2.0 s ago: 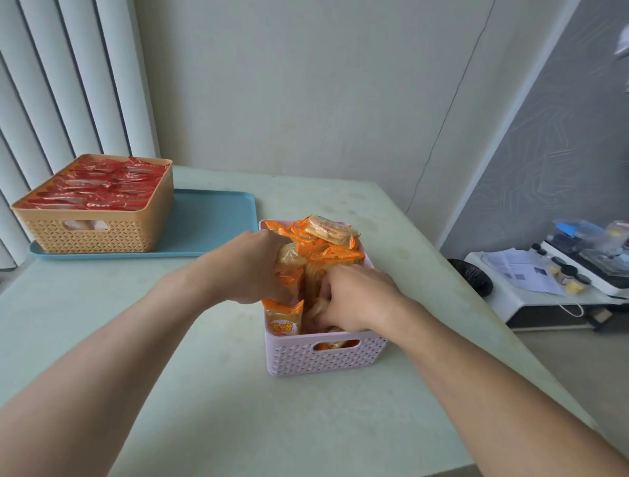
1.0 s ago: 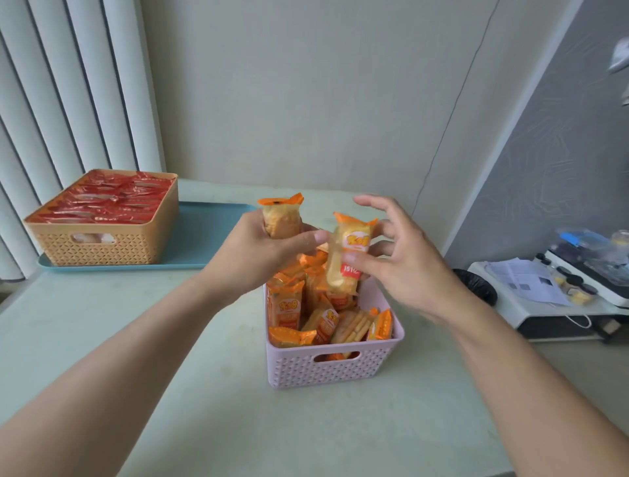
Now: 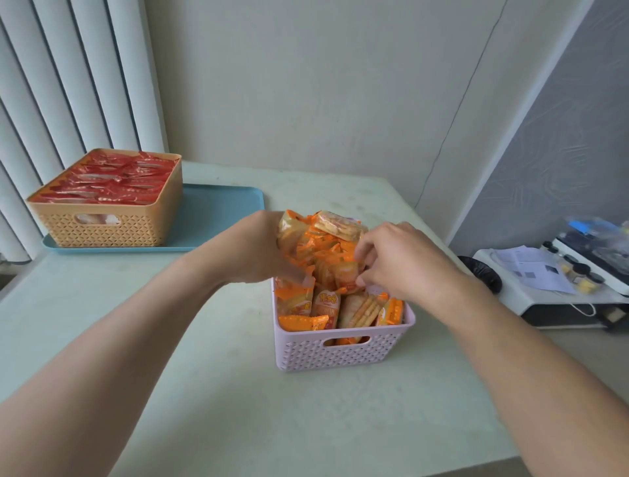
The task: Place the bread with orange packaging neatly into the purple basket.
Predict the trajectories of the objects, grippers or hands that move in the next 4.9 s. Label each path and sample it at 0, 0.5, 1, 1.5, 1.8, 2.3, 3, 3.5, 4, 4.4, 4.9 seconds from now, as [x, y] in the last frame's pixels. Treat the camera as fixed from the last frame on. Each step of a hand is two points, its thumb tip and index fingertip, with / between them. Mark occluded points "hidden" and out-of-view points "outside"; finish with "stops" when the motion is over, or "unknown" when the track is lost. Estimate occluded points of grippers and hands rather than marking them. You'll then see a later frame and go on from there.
orange bread packet: [290, 236] [291, 239] [301, 244] [287, 198] [337, 215] [357, 267] [338, 302] [354, 301] [335, 302] [337, 311] [347, 314]
orange bread packet: hidden hidden hidden hidden hidden hidden hidden hidden [363, 292] [373, 262] [336, 208]
left hand: [312, 285]/[300, 257] [312, 289]/[306, 253] [317, 274]/[317, 256] [312, 192]/[311, 201] [348, 243]/[337, 217] [332, 304]/[324, 227] [346, 303]/[355, 277] [366, 299]/[360, 269] [344, 307]/[339, 276] [336, 306]/[331, 301] [328, 210]/[336, 218]
right hand: [358, 284]/[354, 258] [340, 265]/[346, 266] [325, 279]/[331, 278] [331, 306]/[342, 284] [345, 204]/[348, 208] [360, 264]/[356, 243] [360, 285]/[358, 287] [362, 296]/[361, 303] [353, 297]/[361, 280] [369, 261]/[375, 238] [341, 279]/[351, 260]

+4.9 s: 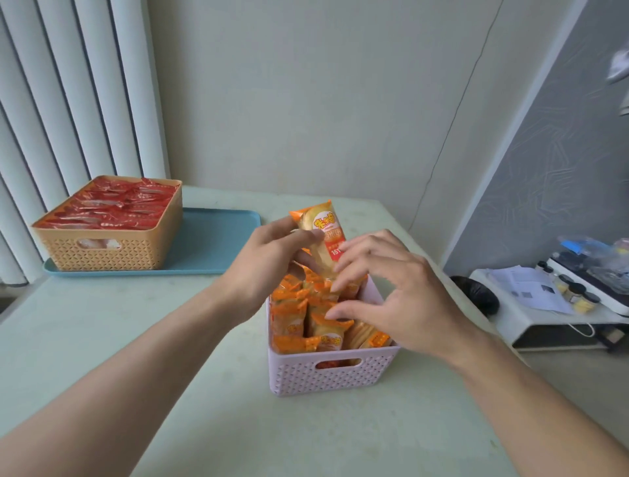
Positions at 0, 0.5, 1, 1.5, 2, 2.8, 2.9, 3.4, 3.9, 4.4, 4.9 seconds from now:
orange bread packet: [323, 236] [363, 266] [353, 300] [353, 298] [353, 298] hidden hidden hidden hidden hidden hidden
orange bread packet: [359, 335] [359, 335] [359, 335] [358, 334] [357, 265] [373, 281] [367, 300] [359, 319] stops
orange bread packet: [377, 339] [377, 339] [377, 339] [377, 339] [377, 339] [377, 339] [377, 339] [377, 339] [361, 321] [338, 261] [364, 266]
left hand: [318, 237]/[325, 244] [345, 299]/[338, 254] [333, 315]/[330, 284] [350, 312]/[337, 279] [350, 281]/[339, 288] [358, 316]/[344, 264] [344, 340]/[349, 291] [335, 332]/[345, 296] [333, 334]/[344, 298] [336, 253]/[339, 263] [361, 289]/[352, 244]
right hand: [330, 302]/[339, 284] [360, 264]/[369, 243] [358, 304]/[354, 292] [360, 302]/[358, 310] [357, 223]/[363, 243] [368, 283]/[368, 249] [362, 300]/[365, 276] [386, 341]/[364, 327] [357, 310]/[365, 295] [349, 312]/[353, 301] [382, 260]/[380, 242]

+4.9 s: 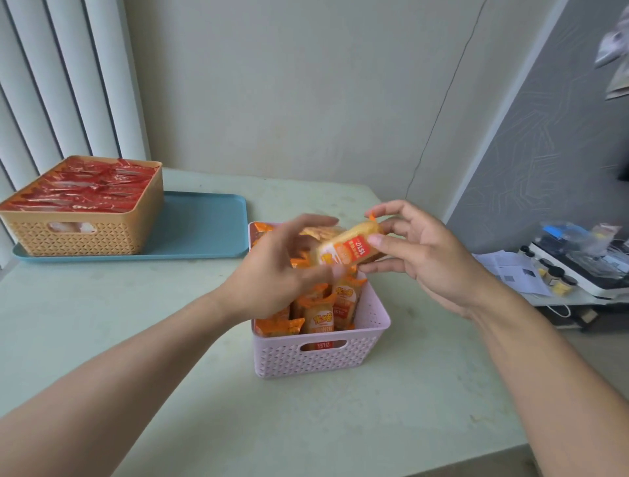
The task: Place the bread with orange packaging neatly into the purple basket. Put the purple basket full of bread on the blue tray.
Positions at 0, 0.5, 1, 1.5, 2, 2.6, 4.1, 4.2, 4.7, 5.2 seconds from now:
purple plastic basket: [316, 314] [316, 314] [316, 314] [316, 314] [316, 314] [316, 314] [307, 248] stops
orange bread packet: [348, 246] [361, 281] [352, 309] [352, 309] [352, 309] [352, 309] hidden hidden hidden hidden
orange bread packet: [320, 233] [320, 233] [320, 233] [328, 201] [353, 270] [359, 324] hidden hidden hidden hidden
left hand: [345, 271]/[337, 226] [349, 284]/[330, 230] [335, 317]/[309, 234] [334, 277]/[298, 229] [330, 298]/[328, 256] [325, 273]/[317, 249] [244, 251]/[244, 252] [246, 250]/[242, 251] [252, 242]/[239, 250] [251, 243]/[240, 245]
right hand: [368, 241]/[366, 223] [357, 285]/[353, 252] [338, 282]/[343, 252] [337, 207]/[333, 211] [360, 284]/[342, 243] [353, 260]/[343, 244] [292, 238]/[302, 222] [288, 240]/[304, 220] [279, 225]/[282, 220] [258, 251]/[267, 254]

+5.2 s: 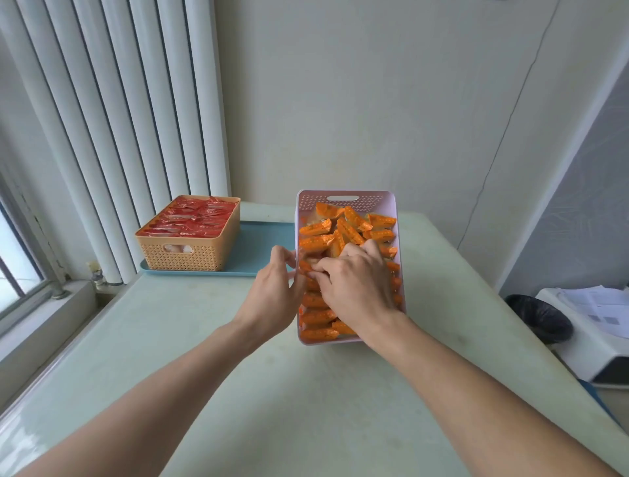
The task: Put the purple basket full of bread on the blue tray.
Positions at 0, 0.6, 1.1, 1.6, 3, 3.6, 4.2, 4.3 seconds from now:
right hand: [311, 269]/[318, 272] [343, 254]/[348, 207] [351, 267]/[345, 224] [362, 261]/[361, 256] [359, 208]/[357, 211] [335, 254]/[343, 241] [373, 224]/[367, 208] [372, 230]/[366, 219]

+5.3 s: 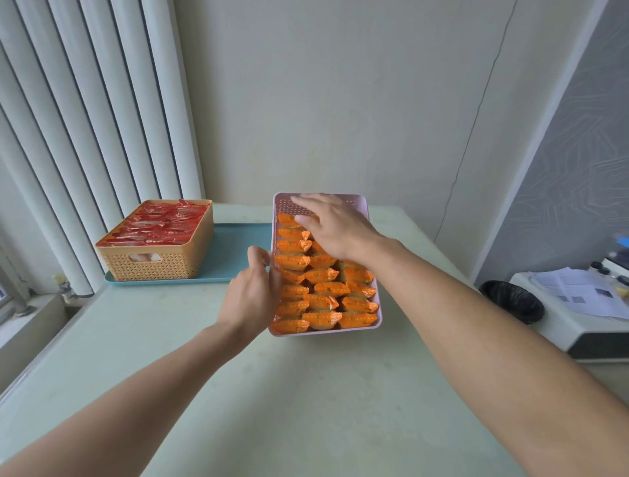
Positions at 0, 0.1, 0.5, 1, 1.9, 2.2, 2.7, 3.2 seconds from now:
purple plastic basket: [323, 265] [323, 264] [323, 266] [321, 267] [306, 256] [266, 229] [244, 239] [240, 240]
left hand: [277, 260]/[269, 265] [276, 258]/[268, 264] [276, 255]/[268, 262] [276, 252]/[268, 260] [258, 234]/[256, 242] [193, 250]/[182, 224] [193, 254]/[193, 230] [118, 239]/[96, 243]
right hand: [298, 212]/[294, 194] [302, 230]/[307, 207] [314, 240]/[322, 205] [329, 254]/[342, 221] [355, 254]/[346, 263] [308, 221]/[301, 228] [280, 231]/[277, 236] [269, 230]/[264, 235]

